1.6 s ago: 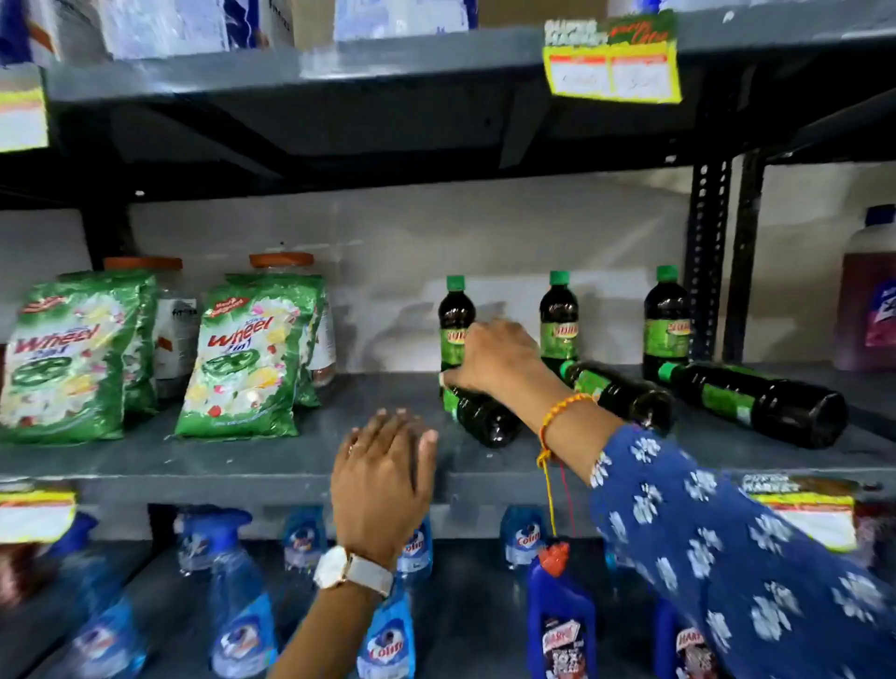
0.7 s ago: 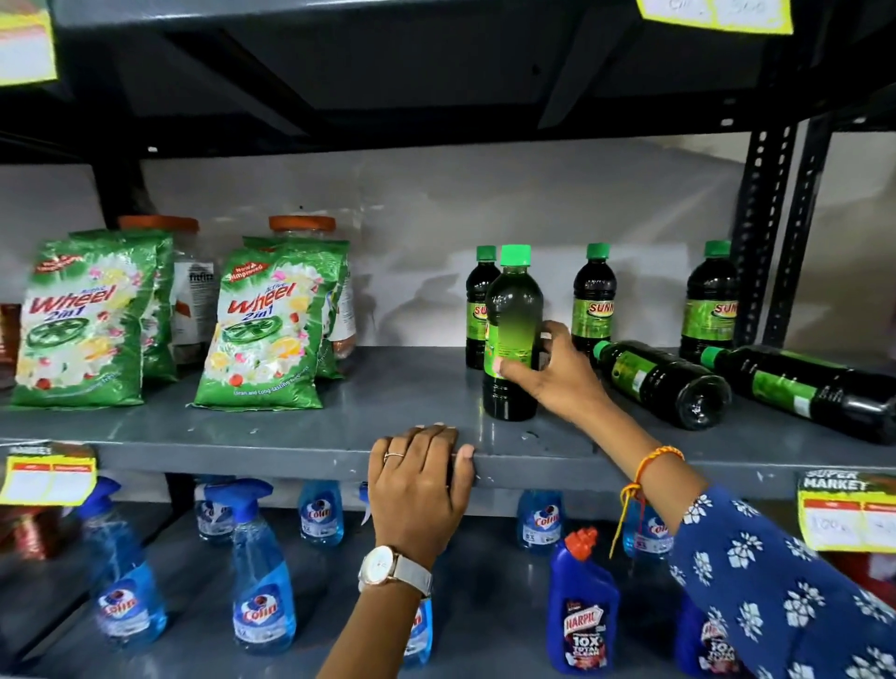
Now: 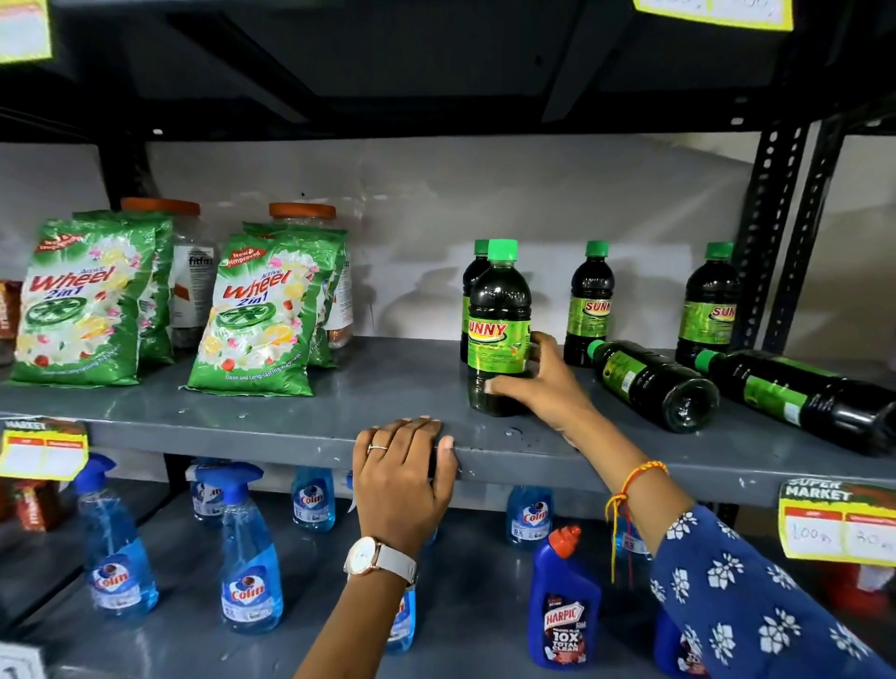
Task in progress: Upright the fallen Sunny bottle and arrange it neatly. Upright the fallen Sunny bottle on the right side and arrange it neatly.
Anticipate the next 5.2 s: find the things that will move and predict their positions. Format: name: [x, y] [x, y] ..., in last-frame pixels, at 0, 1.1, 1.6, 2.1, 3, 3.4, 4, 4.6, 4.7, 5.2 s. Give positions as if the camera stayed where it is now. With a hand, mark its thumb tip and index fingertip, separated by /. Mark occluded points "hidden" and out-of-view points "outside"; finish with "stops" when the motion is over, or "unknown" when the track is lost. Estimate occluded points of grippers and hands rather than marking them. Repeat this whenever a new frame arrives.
dark Sunny bottle with green cap: [655, 386] [655, 386] [655, 386] [655, 386] [634, 335] [634, 336] [628, 336] [657, 351] [660, 354] [670, 356]
left hand: [443, 434]/[436, 432] [441, 437]/[436, 435] [442, 436]/[436, 434] [495, 420]/[474, 396] [616, 424]/[602, 450] [613, 425]/[602, 449] [614, 424]/[605, 447] [615, 423]/[602, 459] stops
right hand: [482, 386]/[515, 340] [487, 408]/[506, 374] [489, 418]/[506, 374] [558, 346]/[600, 304] [627, 359]/[650, 336] [623, 386]/[633, 358] [618, 392]/[629, 360] [648, 420]/[650, 381] [651, 423]/[653, 384] [658, 427]/[658, 390]

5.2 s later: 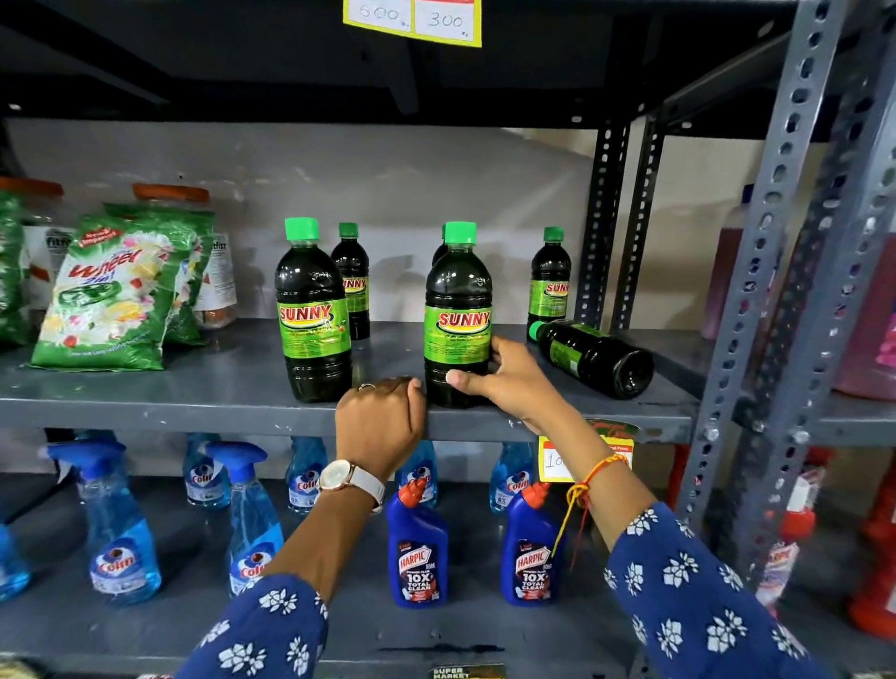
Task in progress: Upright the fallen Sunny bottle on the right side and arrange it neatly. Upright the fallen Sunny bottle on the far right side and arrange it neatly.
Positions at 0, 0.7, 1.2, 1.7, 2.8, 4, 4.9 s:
dark Sunny bottle with green cap: [592, 357] [577, 344] [588, 312] [578, 312] [585, 318] [593, 322] [593, 325]
left hand: [412, 381]/[406, 412] [556, 400]/[548, 406] [553, 400]/[547, 407] [553, 399]/[549, 408] [550, 397]/[542, 411] [549, 398]/[539, 416] [349, 375]/[286, 366]
right hand: [443, 381]/[451, 350] [563, 352]/[594, 335] [563, 331]/[594, 308] [561, 354]/[588, 320] [562, 369]/[597, 325] [571, 373]/[605, 334] [422, 384]/[480, 355]

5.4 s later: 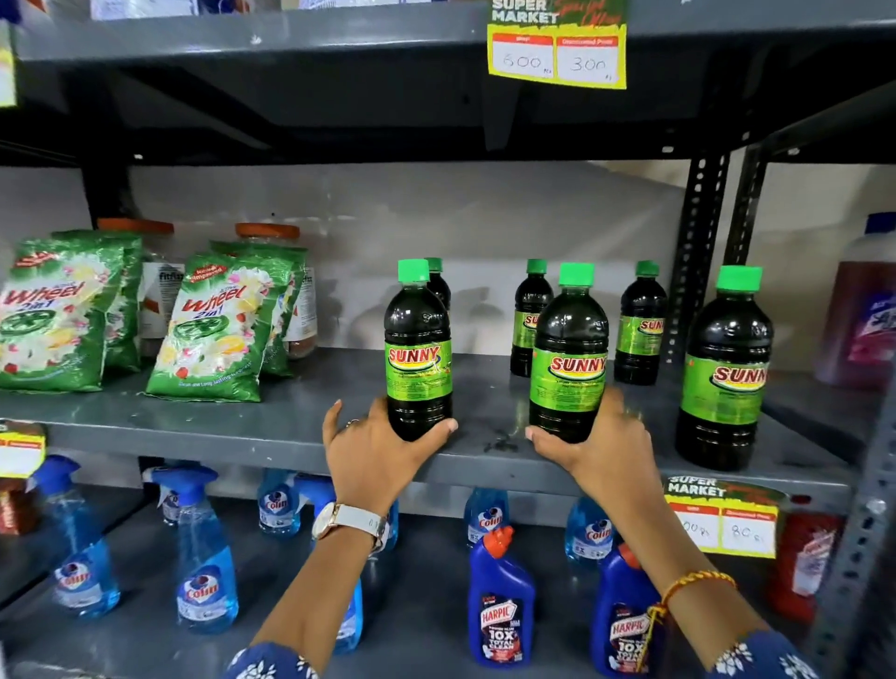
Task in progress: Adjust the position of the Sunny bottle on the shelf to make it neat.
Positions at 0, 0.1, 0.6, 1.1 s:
left hand: [452, 418]/[398, 418] [451, 419]/[398, 418] [536, 415]/[457, 353] [607, 439]/[526, 427]
right hand: [529, 431]/[587, 399] [529, 430]/[587, 397] [714, 394]/[791, 350] [686, 460]/[700, 405]

